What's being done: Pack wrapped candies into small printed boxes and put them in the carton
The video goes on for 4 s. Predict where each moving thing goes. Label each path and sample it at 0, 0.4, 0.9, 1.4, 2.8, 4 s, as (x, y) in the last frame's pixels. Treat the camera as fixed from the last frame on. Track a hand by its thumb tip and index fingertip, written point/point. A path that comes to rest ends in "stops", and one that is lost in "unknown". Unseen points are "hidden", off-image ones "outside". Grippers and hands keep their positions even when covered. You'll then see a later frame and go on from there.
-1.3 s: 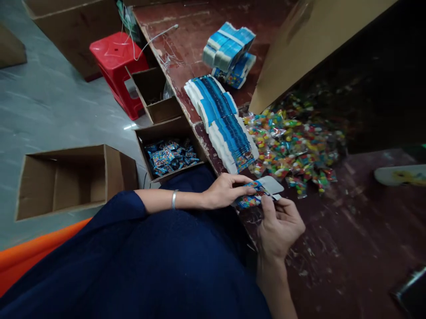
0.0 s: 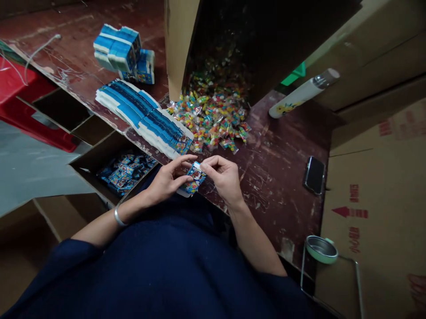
small blue printed box: (194, 179) (193, 192) (178, 181) (189, 166) (183, 175) hidden
small blue printed box: hidden hidden hidden hidden (181, 144) (184, 167)
wrapped candy: hidden hidden (213, 145) (198, 158) hidden hidden
left hand: (194, 179)/(196, 160) (196, 186)/(189, 176) (173, 186)/(175, 183) (187, 176)/(184, 167) (182, 175)/(184, 162) (184, 169)/(192, 161)
right hand: (201, 164)/(203, 170) (200, 163)/(199, 164) (211, 143)/(208, 144) (201, 155)/(199, 160) (191, 162)/(190, 170) (188, 174)/(189, 158)

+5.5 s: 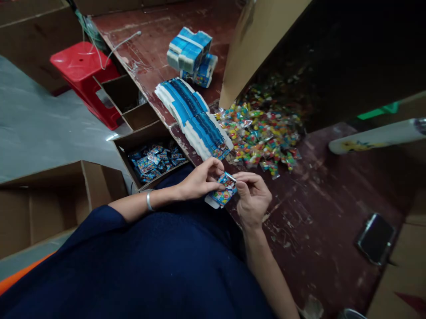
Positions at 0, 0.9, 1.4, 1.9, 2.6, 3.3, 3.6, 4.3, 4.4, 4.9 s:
small blue printed box: (223, 191) (218, 198) (207, 187) (232, 175) (233, 186) (222, 183) hidden hidden hidden hidden
small blue printed box: hidden hidden hidden hidden hidden (226, 152) (220, 156) (220, 171) (223, 179) (231, 182)
wrapped candy: hidden hidden (235, 158) (240, 170) hidden hidden hidden hidden hidden hidden
left hand: (227, 190)/(222, 172) (221, 196)/(216, 180) (199, 192)/(202, 189) (229, 184)/(226, 176) (238, 189)/(228, 167) (222, 183)/(224, 170) unknown
right hand: (234, 177)/(240, 179) (246, 167)/(249, 164) (238, 152)/(241, 155) (245, 163)/(246, 169) (244, 173)/(248, 173) (237, 170)/(230, 176) (206, 168)/(213, 159) (217, 189)/(221, 175) (222, 186)/(230, 168) (238, 183)/(242, 184)

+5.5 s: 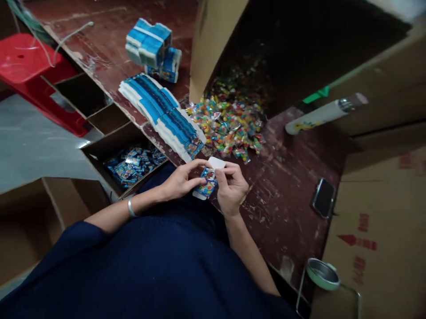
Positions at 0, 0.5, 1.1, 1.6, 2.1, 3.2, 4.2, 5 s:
small blue printed box: (207, 182) (209, 180) (208, 192) (192, 191) (212, 171) (206, 178) hidden hidden
small blue printed box: hidden hidden hidden hidden hidden (200, 145) (197, 148) (203, 181)
left hand: (208, 182)/(211, 168) (208, 181)/(206, 164) (208, 189)/(200, 177) (184, 194)/(189, 192) (211, 180)/(209, 168) (206, 181)/(209, 160) (184, 157)/(178, 157) (205, 187)/(210, 178)
right hand: (217, 170)/(217, 173) (217, 168)/(219, 169) (226, 159)/(226, 158) (228, 149)/(231, 148) (220, 163)/(219, 164) (213, 162)/(215, 168) (193, 160)/(194, 158) (206, 176)/(215, 176)

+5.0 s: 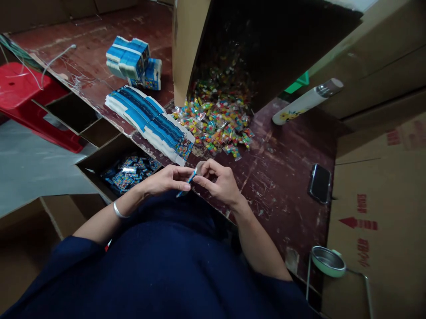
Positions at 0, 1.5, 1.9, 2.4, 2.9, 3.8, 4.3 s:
small blue printed box: (188, 182) (198, 181) (197, 180) (195, 182) (193, 192) (190, 198) (194, 181)
wrapped candy: hidden hidden hidden hidden hidden (233, 149) (232, 159)
left hand: (193, 187)/(198, 178) (200, 180)/(194, 166) (200, 181)/(193, 164) (198, 182)/(199, 166) (198, 192)/(199, 175) (189, 194)/(184, 183) (190, 187)/(191, 181)
right hand: (193, 177)/(203, 176) (205, 167)/(208, 166) (201, 166)/(204, 167) (203, 170)/(203, 176) (200, 176)/(203, 180) (233, 157)/(234, 154) (233, 155)/(235, 156)

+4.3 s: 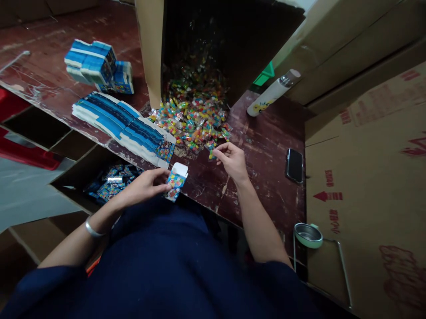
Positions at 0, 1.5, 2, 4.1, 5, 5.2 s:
small blue printed box: (176, 183) (179, 184) (152, 181) hidden hidden hidden
pile of wrapped candies: (193, 121) (193, 121) (193, 121) (193, 121) (199, 128) (197, 130)
open carton of small blue boxes: (103, 181) (103, 181) (103, 181) (88, 206) (90, 191) (90, 191)
left hand: (174, 189)/(175, 183) (178, 186)/(180, 169) (152, 184)/(160, 175) (102, 195)/(84, 204) (197, 103)/(189, 91) (200, 105)/(192, 93)
right hand: (212, 150)/(216, 152) (184, 170)/(189, 174) (194, 170)/(193, 163) (207, 126)/(205, 126) (218, 80)/(215, 83) (217, 89)/(216, 96)

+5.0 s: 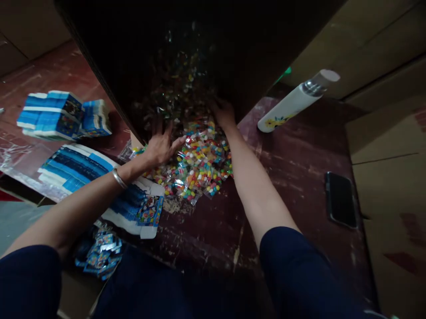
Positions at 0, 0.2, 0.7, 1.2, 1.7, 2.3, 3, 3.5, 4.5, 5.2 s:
small blue printed box: (150, 211) (150, 211) (150, 211) (150, 211) (143, 231) (158, 274) (172, 251) (168, 273) (151, 299) (180, 265)
pile of wrapped candies: (194, 158) (192, 163) (200, 172) (184, 207) stops
left hand: (183, 139)/(173, 121) (187, 140)/(178, 122) (205, 149)/(200, 130) (91, 224)/(101, 218) (114, 257)/(132, 253) outside/(162, 297) (162, 286)/(160, 240) (163, 299)/(156, 262) (138, 315)/(150, 276) (169, 304)/(170, 267)
right hand: (208, 99)/(207, 101) (209, 113)/(210, 118) (231, 142)/(228, 146) (145, 251)/(145, 227) (148, 267)/(135, 273) (151, 309)/(167, 294) (167, 268)/(172, 249) (162, 291)/(171, 282) (211, 235)/(215, 232) (180, 285)/(181, 276)

